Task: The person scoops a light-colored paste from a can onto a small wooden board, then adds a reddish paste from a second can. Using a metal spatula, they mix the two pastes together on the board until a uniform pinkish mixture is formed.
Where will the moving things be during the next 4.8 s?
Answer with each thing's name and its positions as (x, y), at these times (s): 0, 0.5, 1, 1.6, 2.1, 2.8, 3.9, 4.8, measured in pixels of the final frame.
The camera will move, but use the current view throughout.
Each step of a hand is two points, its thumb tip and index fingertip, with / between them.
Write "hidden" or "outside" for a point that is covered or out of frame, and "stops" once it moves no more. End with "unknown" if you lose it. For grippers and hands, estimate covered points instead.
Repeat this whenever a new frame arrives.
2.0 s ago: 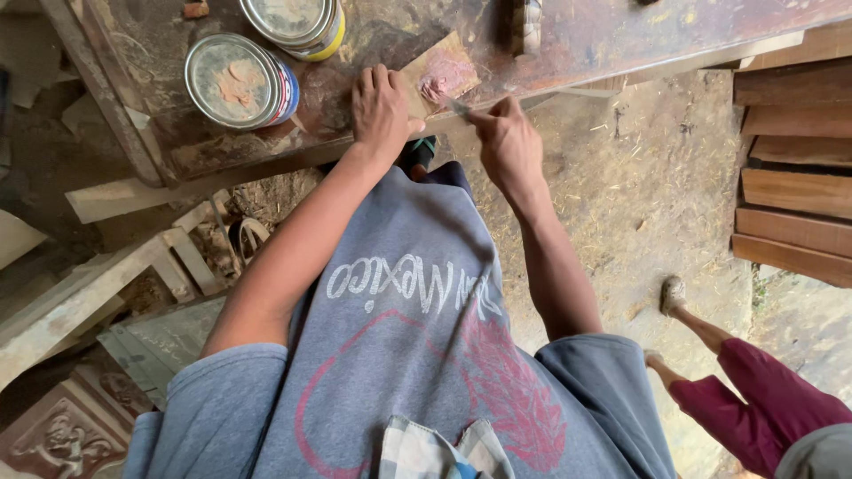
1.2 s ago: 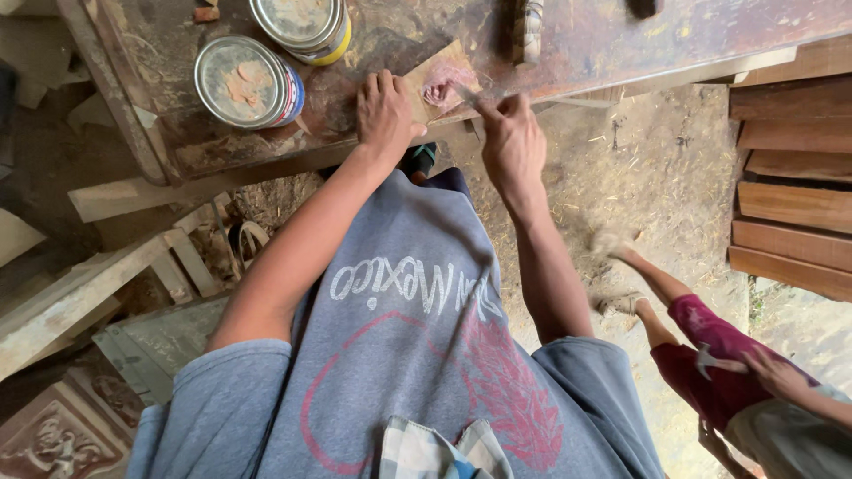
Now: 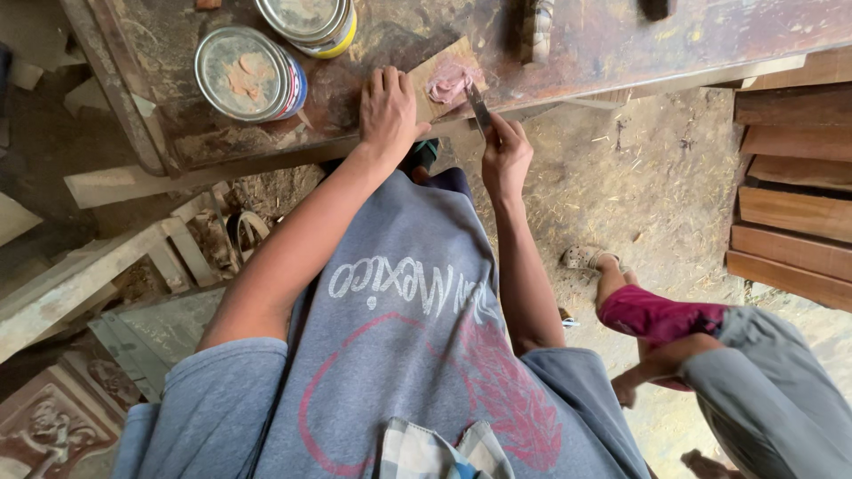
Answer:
metal spatula: (482, 114) (460, 133) (448, 131) (478, 115) (470, 112) (458, 112) (470, 108) (471, 107)
right hand: (490, 130)/(489, 115) (474, 147)/(472, 133) (457, 145)/(457, 127) (487, 121)/(480, 115) (483, 114)/(471, 115) (480, 115)/(469, 117) (491, 107)/(475, 107) (480, 115)/(469, 114)

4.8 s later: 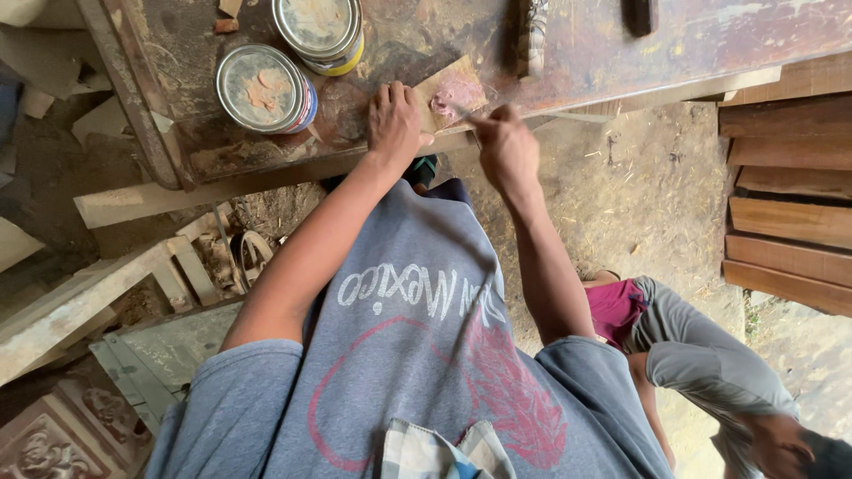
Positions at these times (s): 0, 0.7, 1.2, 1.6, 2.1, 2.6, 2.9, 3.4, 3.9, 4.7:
metal spatula: (473, 118) (483, 109) (475, 143) (476, 136) (475, 130) (458, 130) (452, 126) (465, 120) (481, 132) (468, 155)
left hand: (430, 139)/(409, 94) (429, 141)/(406, 94) (430, 141)/(406, 92) (430, 140)/(405, 93) (428, 140)/(405, 92) (427, 142)/(404, 94) (427, 141)/(405, 94) (425, 141)/(402, 94) (423, 142)/(402, 87) (419, 152)/(416, 89)
right hand: (482, 125)/(471, 125) (486, 123)/(474, 123) (487, 154)/(484, 140) (485, 151)/(482, 139) (484, 143)/(478, 130) (473, 130)/(465, 124) (474, 125)/(463, 117) (480, 138)/(474, 124) (495, 149)/(494, 139) (467, 182)/(475, 168)

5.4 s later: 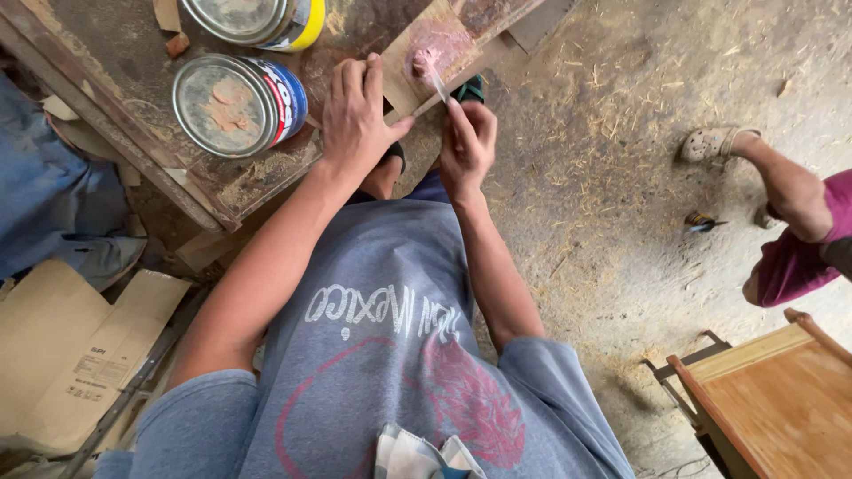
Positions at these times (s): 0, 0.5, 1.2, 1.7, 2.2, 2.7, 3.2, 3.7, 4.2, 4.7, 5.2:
metal spatula: (445, 97) (448, 119) (455, 115) (469, 101) (458, 108) (457, 83) (454, 79) (449, 87) (456, 92) (445, 84) (445, 77)
right hand: (451, 125)/(452, 106) (457, 146)/(452, 130) (461, 122)/(465, 131) (479, 121)/(483, 110) (469, 122)/(472, 110) (476, 90)/(475, 79) (469, 92)/(467, 77) (462, 100)/(462, 88) (467, 100)/(464, 87) (466, 94)/(457, 86) (466, 77)/(462, 76)

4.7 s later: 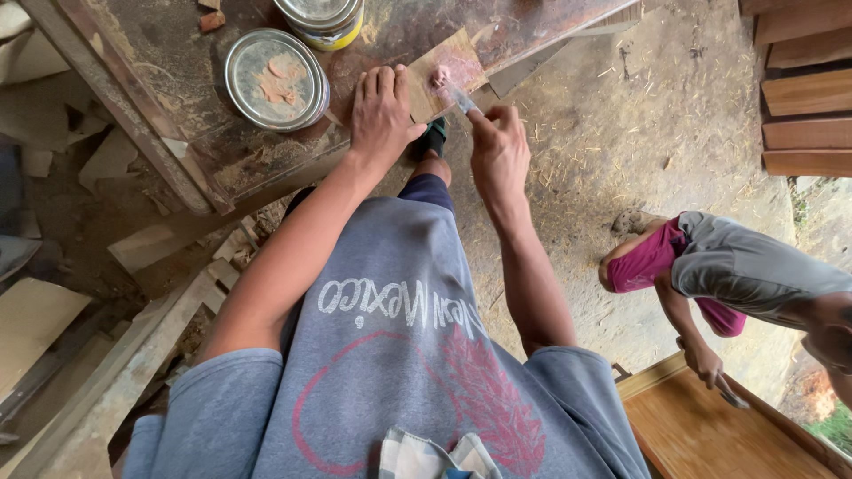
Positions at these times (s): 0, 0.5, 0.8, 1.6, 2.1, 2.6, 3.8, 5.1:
metal spatula: (467, 105) (467, 100) (485, 101) (471, 89) (462, 95) (472, 114) (481, 93) (462, 132)
right hand: (485, 117)/(477, 108) (487, 102)/(482, 100) (495, 106)/(481, 102) (489, 107)/(474, 99) (482, 107)/(471, 102) (487, 123)/(484, 109) (503, 125)/(487, 101) (468, 159)/(467, 144)

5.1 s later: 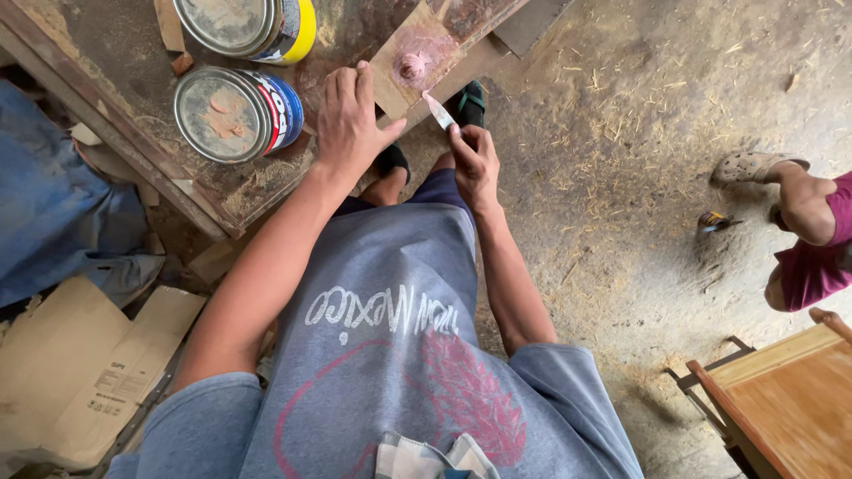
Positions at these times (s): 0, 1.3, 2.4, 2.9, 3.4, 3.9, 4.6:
metal spatula: (443, 117) (474, 119) (455, 116) (431, 127) (446, 99) (484, 88) (527, 310)
small wooden mixing board: (411, 61) (402, 54) (401, 67) (406, 65) (400, 80) (402, 82) (412, 72)
left hand: (400, 123)/(361, 64) (395, 119)/(356, 59) (394, 121)/(351, 59) (394, 120)/(361, 63) (390, 131)/(353, 69) (390, 132)/(354, 69) (373, 122)/(380, 105)
right hand: (457, 145)/(450, 130) (483, 153)/(482, 130) (470, 138)/(467, 122) (449, 141)/(446, 126) (467, 121)/(460, 100) (496, 112)/(490, 101) (517, 305)/(518, 315)

